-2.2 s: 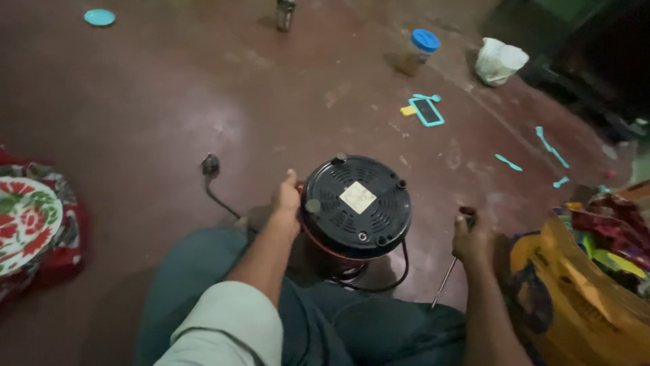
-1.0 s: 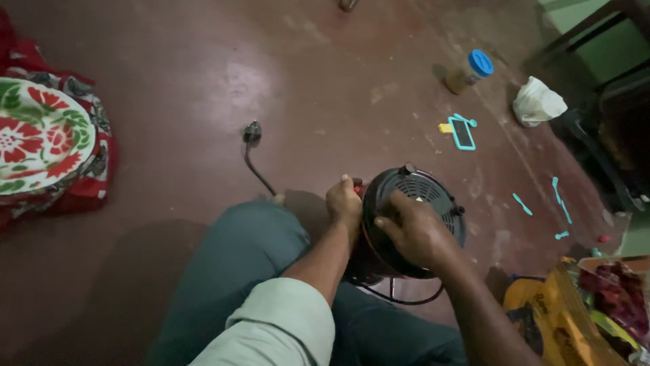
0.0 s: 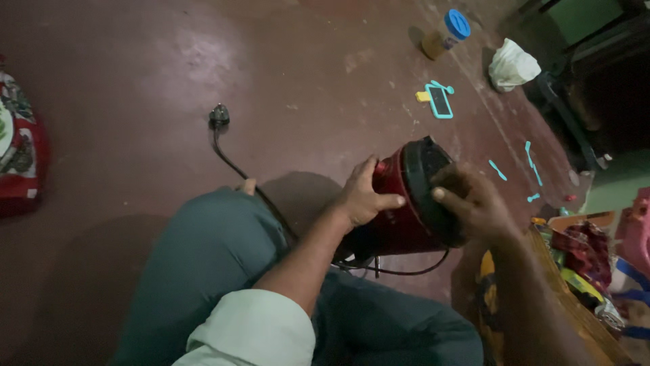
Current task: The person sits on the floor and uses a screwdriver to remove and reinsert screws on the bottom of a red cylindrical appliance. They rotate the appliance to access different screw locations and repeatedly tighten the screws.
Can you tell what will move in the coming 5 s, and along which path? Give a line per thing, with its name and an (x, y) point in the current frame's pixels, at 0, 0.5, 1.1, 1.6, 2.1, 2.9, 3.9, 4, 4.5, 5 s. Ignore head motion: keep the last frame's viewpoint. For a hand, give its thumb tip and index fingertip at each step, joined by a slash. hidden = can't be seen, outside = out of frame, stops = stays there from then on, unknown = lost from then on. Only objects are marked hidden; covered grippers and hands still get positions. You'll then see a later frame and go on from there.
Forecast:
red cylindrical appliance with black base and cord: (404, 205) (412, 202) (413, 201) (416, 203) (418, 200) (425, 207) (419, 209) (421, 209) (420, 214) (409, 227)
left hand: (401, 199)/(376, 155) (416, 214)/(381, 154) (426, 217)/(394, 157) (426, 215)/(395, 157) (429, 213)/(409, 150) (432, 224)/(420, 157) (431, 231)/(423, 162) (432, 231)/(422, 162) (425, 237)/(421, 165) (381, 260)/(382, 178)
right hand: (437, 194)/(436, 185) (452, 192)/(451, 186) (444, 197)/(452, 192) (445, 200)/(452, 195) (441, 224)/(456, 190) (446, 218)/(452, 215) (444, 224)/(453, 224) (443, 222)/(450, 222) (438, 234)/(452, 224) (399, 260)/(400, 238)

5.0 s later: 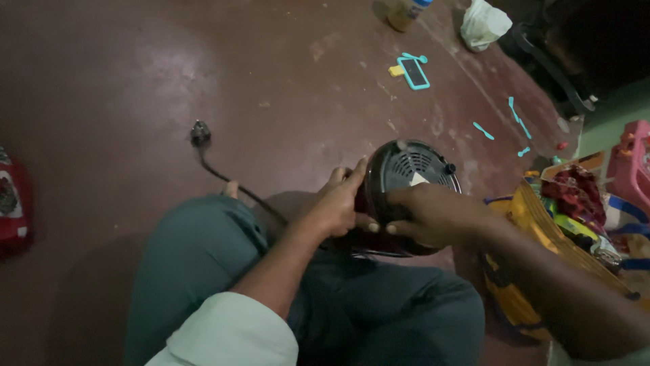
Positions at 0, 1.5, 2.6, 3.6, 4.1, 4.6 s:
red cylindrical appliance with black base and cord: (396, 199) (413, 207) (390, 186) (398, 182) stops
green-handled screwdriver: hidden hidden (412, 227) (464, 197) (510, 171) (445, 207)
left hand: (376, 235)/(365, 158) (379, 193)/(373, 182) (352, 183)/(351, 166) (359, 184)/(353, 164) (361, 184)/(347, 159) (361, 184)/(343, 161)
right hand: (390, 231)/(389, 211) (454, 214)/(443, 212) (405, 198)/(410, 180) (415, 178)/(421, 171) (531, 167)/(548, 147) (462, 210)/(483, 182)

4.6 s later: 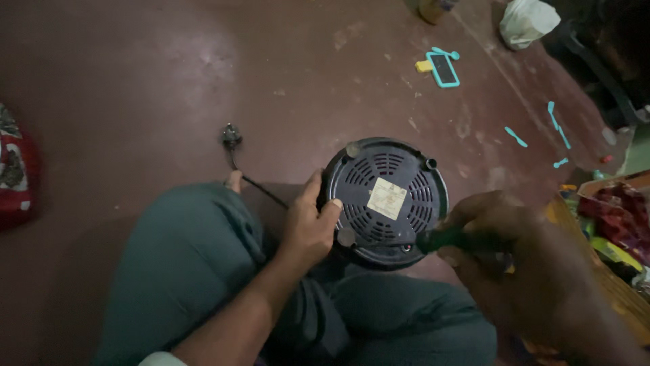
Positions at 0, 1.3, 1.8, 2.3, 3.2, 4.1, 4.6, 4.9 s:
green-handled screwdriver: (432, 241) (386, 238) (401, 236) (385, 238) (393, 241) (397, 238) (390, 241) (394, 242)
left hand: (335, 200)/(319, 169) (335, 201)/(328, 168) (338, 199)/(328, 168) (335, 203)/(334, 174) (336, 204)/(333, 179) (336, 203)/(332, 175) (336, 203)/(338, 177) (335, 203)/(330, 174)
right hand: (447, 254)/(476, 222) (404, 255)/(408, 222) (421, 264)/(435, 228) (404, 264)/(412, 221) (413, 271)/(426, 236) (421, 264)/(444, 229) (411, 276)/(426, 220) (416, 269)/(434, 226)

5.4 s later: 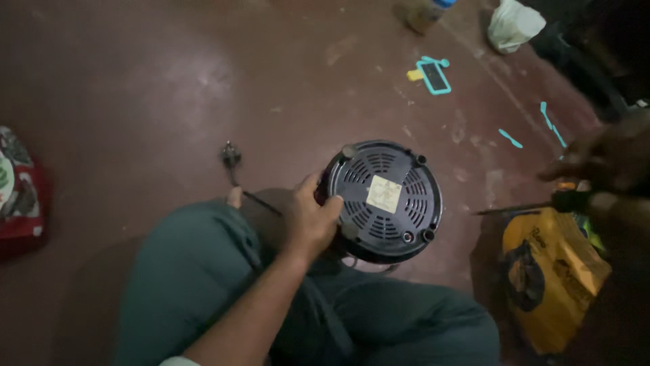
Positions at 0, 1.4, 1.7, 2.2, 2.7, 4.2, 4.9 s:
red cylindrical appliance with black base and cord: (380, 203) (400, 239) (390, 258) (390, 254) (402, 238) (418, 247) (413, 247)
green-handled screwdriver: (557, 202) (475, 229) (467, 232) (469, 237) (473, 242) hidden hidden
left hand: (336, 194)/(327, 172) (342, 209)/(351, 201) (326, 207)/(336, 213) (350, 219)/(352, 196) (348, 213)/(361, 194) (404, 268)/(393, 189) (432, 223)/(413, 179)
right hand: (558, 196)/(576, 184) (455, 221)/(449, 210) (445, 233)/(438, 211) (445, 221)/(441, 209) (451, 223)/(447, 218) (470, 206)/(464, 204) (472, 210)/(463, 214)

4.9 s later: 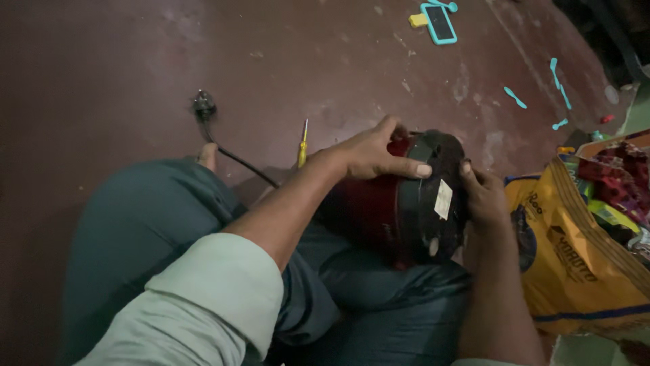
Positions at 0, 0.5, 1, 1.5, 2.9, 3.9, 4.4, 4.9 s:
red cylindrical appliance with black base and cord: (401, 201) (407, 198) (401, 191) (404, 193) (392, 194) (385, 196) stops
left hand: (422, 174)/(406, 130) (384, 255)/(437, 173) (368, 234)/(399, 213) (351, 260)/(393, 216) (369, 263)/(388, 220) (371, 267)/(382, 230) stops
right hand: (464, 166)/(454, 170) (456, 161)/(456, 165) (437, 154)/(442, 162) (405, 256)/(432, 196) (400, 267)/(416, 242) (647, 325)/(556, 328) (618, 305)/(529, 307) (608, 290)/(523, 293)

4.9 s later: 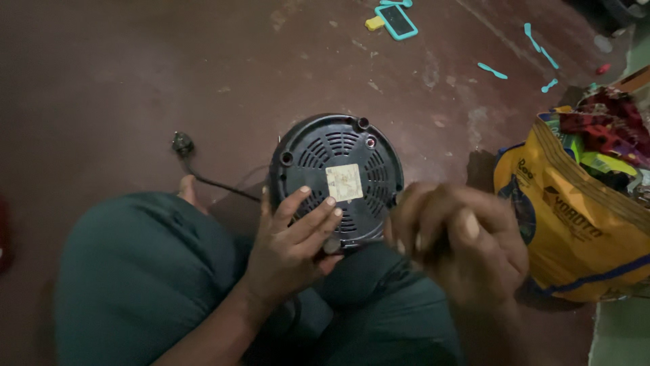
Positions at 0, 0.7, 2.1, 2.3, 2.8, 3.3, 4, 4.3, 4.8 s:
red cylindrical appliance with black base and cord: (337, 184) (340, 183) (342, 180) (338, 179) (349, 180) (315, 232) (301, 236) (298, 237) (296, 241)
green-handled screwdriver: (384, 244) (400, 232) (522, 141) (451, 149) (426, 170) (394, 195) (379, 206) stops
left hand: (336, 258)/(339, 215) (340, 259)/(343, 212) (347, 252)/(348, 203) (340, 244)/(344, 205) (324, 132)/(335, 116) (307, 203)/(314, 155) (313, 215)/(323, 171) (316, 212)/(322, 174) (315, 193)/(318, 173)
right hand: (473, 215)/(424, 240) (431, 264)/(445, 224) (505, 132)/(508, 125) (424, 144)/(425, 128) (400, 166)/(403, 151) (363, 204)/(361, 170) (340, 219)/(347, 182) stops

